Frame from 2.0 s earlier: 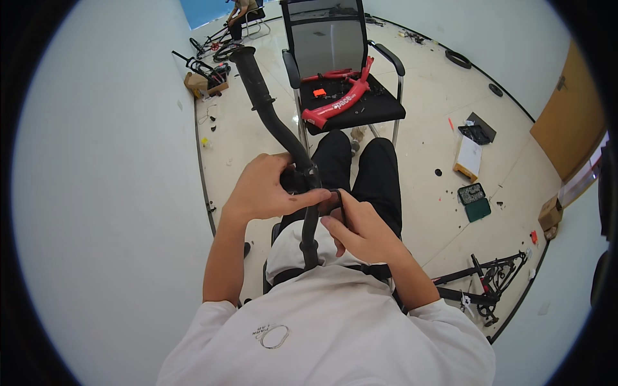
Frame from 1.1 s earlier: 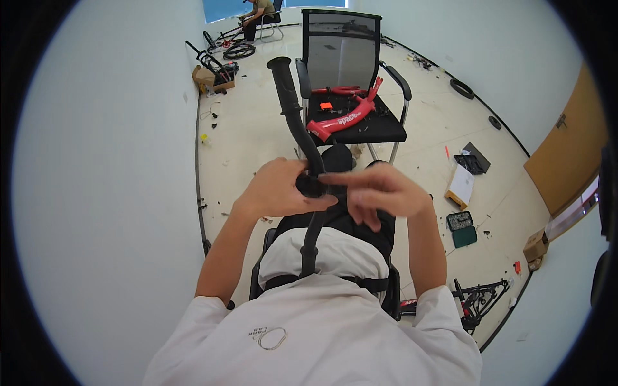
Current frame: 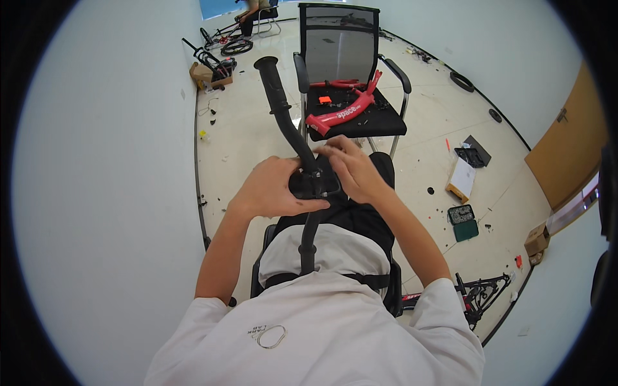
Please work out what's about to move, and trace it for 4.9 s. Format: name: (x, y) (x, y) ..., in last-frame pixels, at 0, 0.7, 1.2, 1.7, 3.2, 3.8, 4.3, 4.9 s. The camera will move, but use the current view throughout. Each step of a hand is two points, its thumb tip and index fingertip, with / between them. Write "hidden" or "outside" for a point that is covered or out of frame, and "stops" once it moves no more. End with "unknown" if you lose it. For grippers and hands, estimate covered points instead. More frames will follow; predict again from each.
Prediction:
black bicycle handlebar with stem: (312, 183) (315, 187) (316, 181) (325, 184) (311, 176) (321, 182) stops
black L-shaped hex key: (335, 175) (337, 185) (338, 192) hidden (333, 185) (346, 175) (350, 172) (344, 173)
left hand: (324, 206)/(302, 180) (322, 202)/(305, 175) (328, 204)/(303, 181) (332, 208)/(309, 181) (325, 200)/(298, 179) (331, 208)/(304, 185) (336, 206)/(311, 184) (330, 205)/(305, 185)
right hand: (333, 162)/(323, 156) (339, 203)/(314, 152) (341, 196)/(328, 196) (344, 141)/(318, 111) (331, 205)/(322, 182) (355, 170)/(333, 159) (359, 159)/(330, 140) (355, 157)/(319, 129)

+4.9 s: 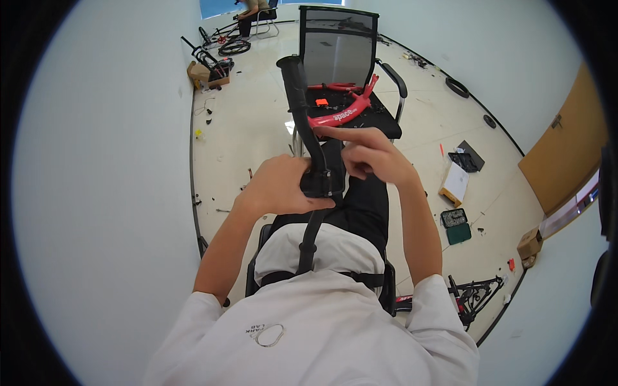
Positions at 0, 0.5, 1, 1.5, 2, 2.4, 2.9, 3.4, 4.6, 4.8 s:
black bicycle handlebar with stem: (321, 182) (318, 181) (303, 178) (296, 179) (316, 183) (315, 187) (297, 187) (299, 180) (306, 185) (306, 185)
black L-shaped hex key: (343, 174) (343, 170) (330, 190) (330, 202) (337, 168) (334, 177) (342, 192) hidden (325, 197) (324, 197)
left hand: (328, 205)/(304, 185) (328, 205)/(306, 183) (320, 201)/(295, 181) (312, 200)/(288, 182) (325, 203)/(299, 185) (324, 211)/(299, 189) (311, 215)/(292, 186) (307, 204)/(289, 182) (316, 212)/(296, 184) (315, 209)/(295, 183)
right hand: (354, 158)/(319, 130) (342, 184)/(336, 154) (329, 194)/(330, 194) (343, 242)/(331, 220) (331, 132)/(330, 128) (320, 148)/(320, 148) (333, 199)/(340, 185) (334, 218)/(334, 209) (327, 197)/(324, 205) (324, 201)/(323, 207)

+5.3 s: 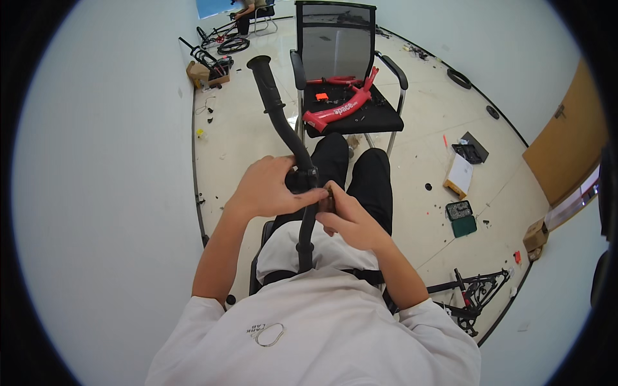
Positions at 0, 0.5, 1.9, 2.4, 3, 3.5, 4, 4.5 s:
black bicycle handlebar with stem: (307, 179) (308, 177) (316, 177) (317, 176) (314, 177) (324, 170) (349, 162) (344, 160)
black L-shaped hex key: (332, 200) (335, 201) (337, 166) (334, 163) (332, 161) (348, 164) (363, 149) (360, 148)
left hand: (321, 195)/(299, 179) (321, 193)/(297, 180) (329, 198)/(313, 183) (330, 202)/(319, 176) (325, 204)/(309, 175) (333, 194)/(313, 172) (350, 180)/(333, 159) (350, 171)/(333, 160)
right hand: (321, 207)/(324, 209) (333, 205)/(322, 225) (329, 134)/(338, 171) (327, 133)/(326, 151) (328, 135)/(328, 156) (348, 131)/(344, 150) (361, 144)/(354, 156) (357, 145)/(351, 160)

